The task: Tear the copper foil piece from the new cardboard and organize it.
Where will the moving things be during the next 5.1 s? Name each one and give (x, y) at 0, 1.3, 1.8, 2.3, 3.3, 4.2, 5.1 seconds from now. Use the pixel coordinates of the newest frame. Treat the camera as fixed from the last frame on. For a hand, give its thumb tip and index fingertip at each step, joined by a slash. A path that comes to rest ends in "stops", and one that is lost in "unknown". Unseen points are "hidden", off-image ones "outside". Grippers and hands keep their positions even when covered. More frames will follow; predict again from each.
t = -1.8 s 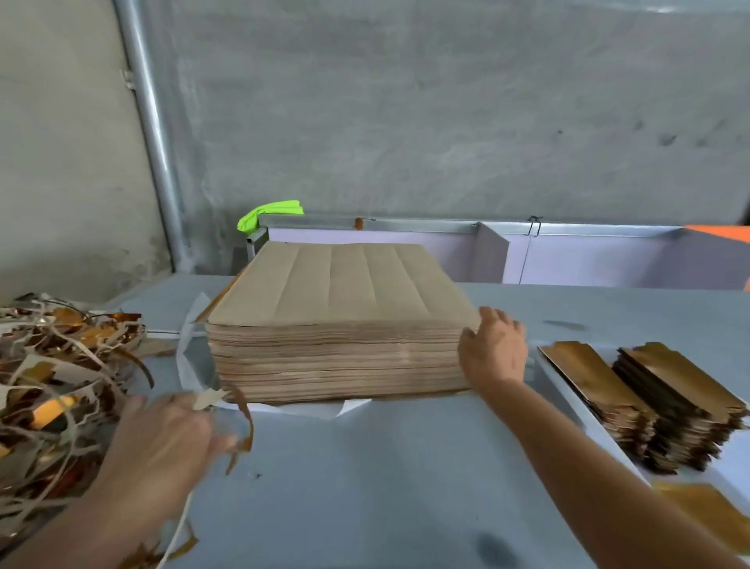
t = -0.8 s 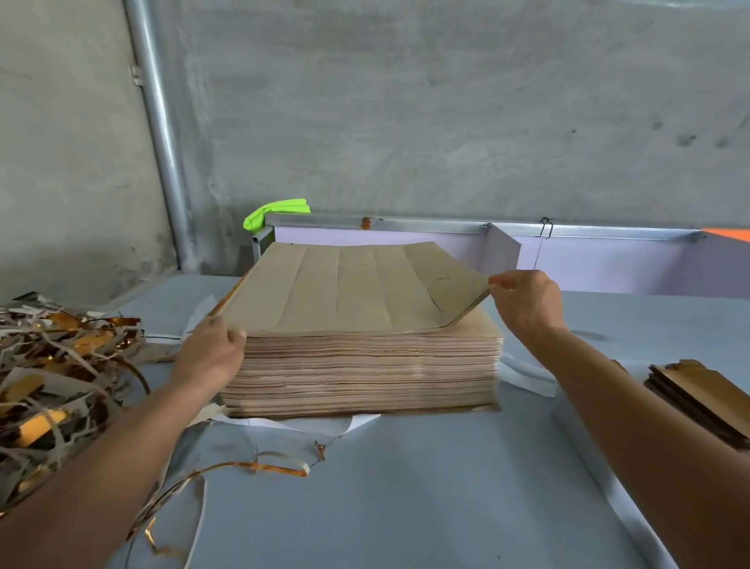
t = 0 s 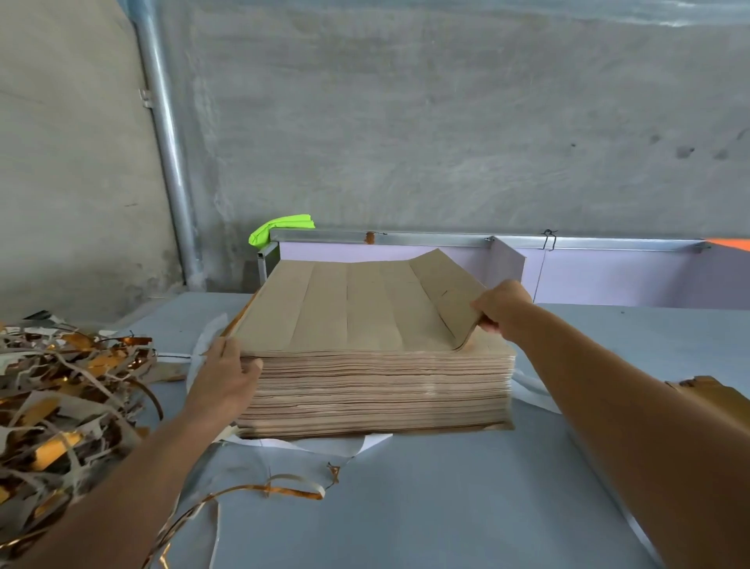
large die-cut cardboard sheets with copper foil backing: (366, 305) outside outside outside outside outside outside
right hand: (476, 310)/(481, 305) outside unknown

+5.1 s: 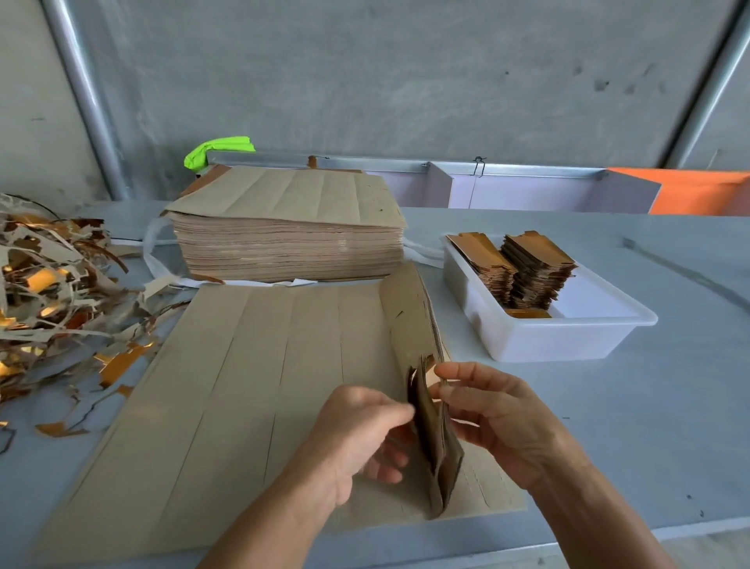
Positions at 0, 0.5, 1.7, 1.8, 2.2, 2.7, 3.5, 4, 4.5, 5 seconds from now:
large die-cut cardboard sheets with copper foil backing: (299, 399) (298, 396) (291, 396) (292, 396) (296, 395) (296, 399) (300, 404) (297, 396) (298, 385) (308, 372)
left hand: (408, 412)/(410, 428) (421, 403)/(415, 418) (351, 338)/(355, 355) (361, 371)/(357, 380) (396, 369)/(412, 398) (407, 412)/(392, 390) (260, 329)/(264, 330) (393, 362)/(391, 385) (374, 374)/(375, 391) (308, 322)/(322, 328)
right hand: (434, 394)/(429, 375) (465, 371)/(464, 365) (441, 330)/(417, 326) (420, 341)/(404, 326) (410, 364)/(395, 341) (475, 387)/(469, 370) (500, 397)/(479, 379) (436, 370)/(421, 359) (451, 418)/(442, 391) (441, 410)/(426, 394)

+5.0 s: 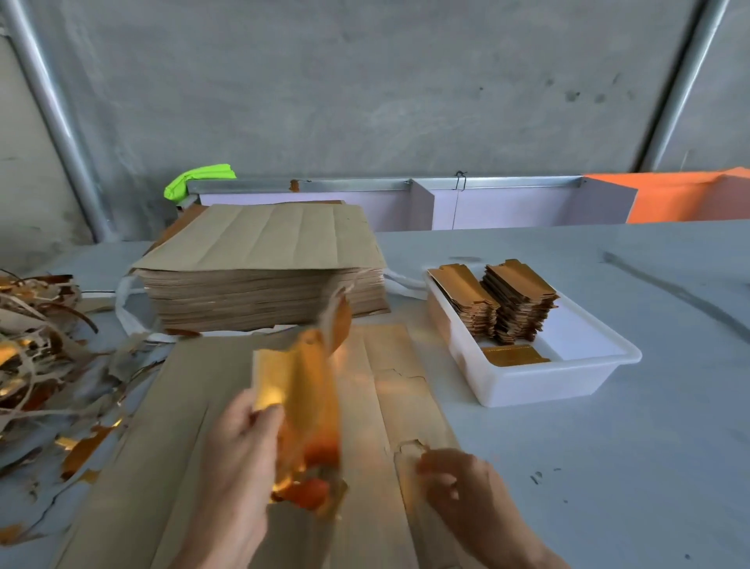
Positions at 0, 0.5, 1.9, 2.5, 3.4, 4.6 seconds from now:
large die-cut cardboard sheets with copper foil backing: (281, 452) (276, 438) (269, 459) (281, 457) (266, 451) (273, 456)
bunch of copper foil cardboard cutouts: hidden hidden (425, 518) (455, 428) (369, 385) (385, 390)
left hand: (278, 399)/(292, 408) (378, 431)/(384, 440) (387, 388)/(370, 384) (303, 406)/(304, 409) (335, 380)/(359, 387) (300, 428)/(334, 415)
right hand: (426, 476)/(409, 457) (434, 418)/(409, 403) (413, 469)/(437, 493) (466, 429)/(455, 427) (371, 368)/(376, 373) (399, 395)/(388, 391)

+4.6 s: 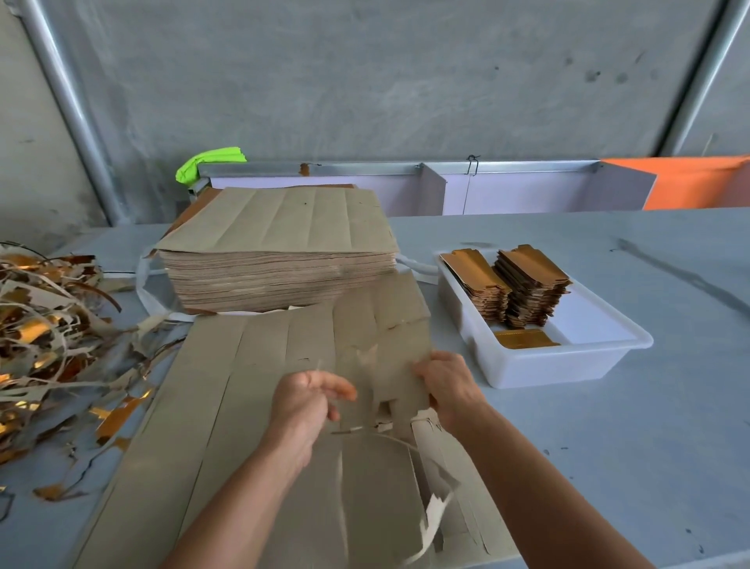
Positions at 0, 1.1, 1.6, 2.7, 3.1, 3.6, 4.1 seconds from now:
large die-cut cardboard sheets with copper foil backing: (293, 428) (308, 433) (309, 429) (298, 423) (300, 424) (310, 427) (315, 426)
bunch of copper foil cardboard cutouts: (398, 370) (336, 410) (446, 365) (385, 316) (399, 352) (419, 364) (410, 358)
left hand: (318, 403)/(350, 392) (314, 365)/(286, 362) (333, 347)/(306, 332) (344, 310)/(363, 314) (374, 325)/(401, 329) (317, 342)/(319, 314) (402, 300)/(395, 260)
right hand: (412, 375)/(402, 371) (348, 423)/(356, 443) (448, 364)/(454, 354) (365, 307)/(374, 323) (404, 330)/(394, 341) (429, 353)/(432, 371) (418, 354)/(414, 342)

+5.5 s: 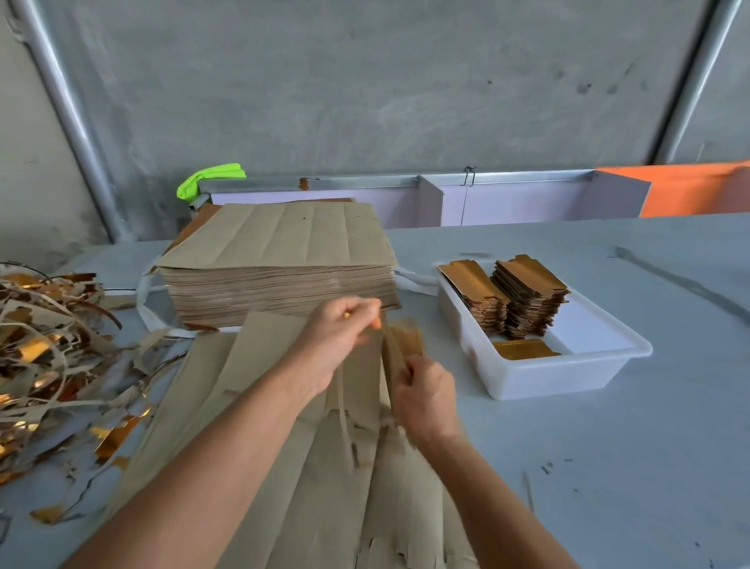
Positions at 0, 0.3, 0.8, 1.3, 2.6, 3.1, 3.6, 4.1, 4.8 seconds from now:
large die-cut cardboard sheets with copper foil backing: (311, 446) (314, 441) (314, 446) (300, 457) stops
bunch of copper foil cardboard cutouts: (404, 370) (414, 349) (432, 327) (427, 320) (464, 377) (401, 442) (374, 456) (397, 426) (378, 396)
left hand: (378, 308)/(383, 321) (311, 289)/(315, 268) (323, 357)/(329, 324) (335, 368)/(351, 335) (326, 408)/(312, 374) (291, 388)/(317, 383) (317, 444)/(303, 390) (298, 404)/(297, 401) (289, 337)/(287, 349)
right hand: (404, 377)/(400, 387) (415, 346)/(410, 357) (430, 327)/(430, 322) (422, 314)/(420, 310) (477, 363)/(472, 291) (397, 433)/(371, 408) (376, 447)/(356, 418) (416, 419)/(395, 392) (384, 375)/(392, 385)

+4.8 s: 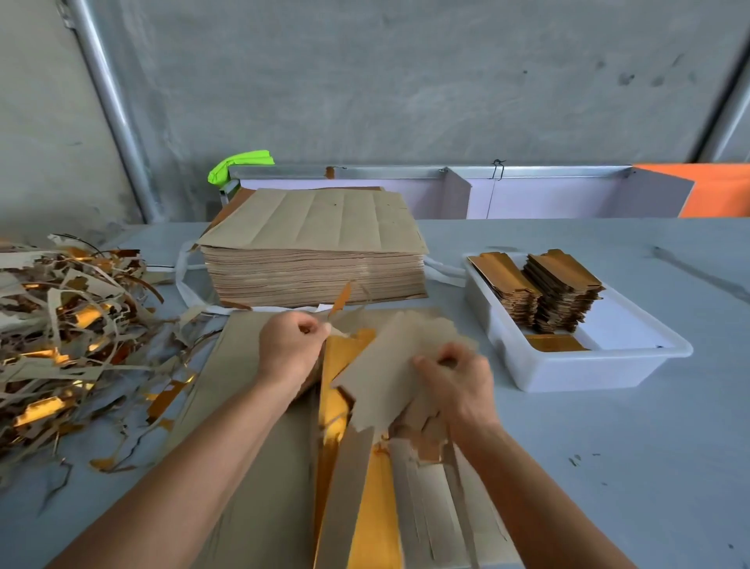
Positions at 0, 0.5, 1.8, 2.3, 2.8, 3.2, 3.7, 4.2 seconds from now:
bunch of copper foil cardboard cutouts: (410, 378) (443, 335) (515, 298) (517, 348) (468, 438) (461, 417) (450, 369) (443, 373)
left hand: (324, 316)/(322, 328) (421, 356)/(410, 335) (447, 393)/(422, 397) (390, 305)/(355, 342) (351, 292)/(367, 337) (383, 359)/(389, 363) (423, 355)/(408, 310) (403, 352)/(402, 295)
right hand: (416, 358)/(425, 368) (463, 315)/(466, 323) (531, 293)/(546, 289) (513, 329)/(504, 320) (451, 356)/(438, 408) (433, 380)/(432, 393) (430, 346)/(431, 358) (439, 343)/(440, 355)

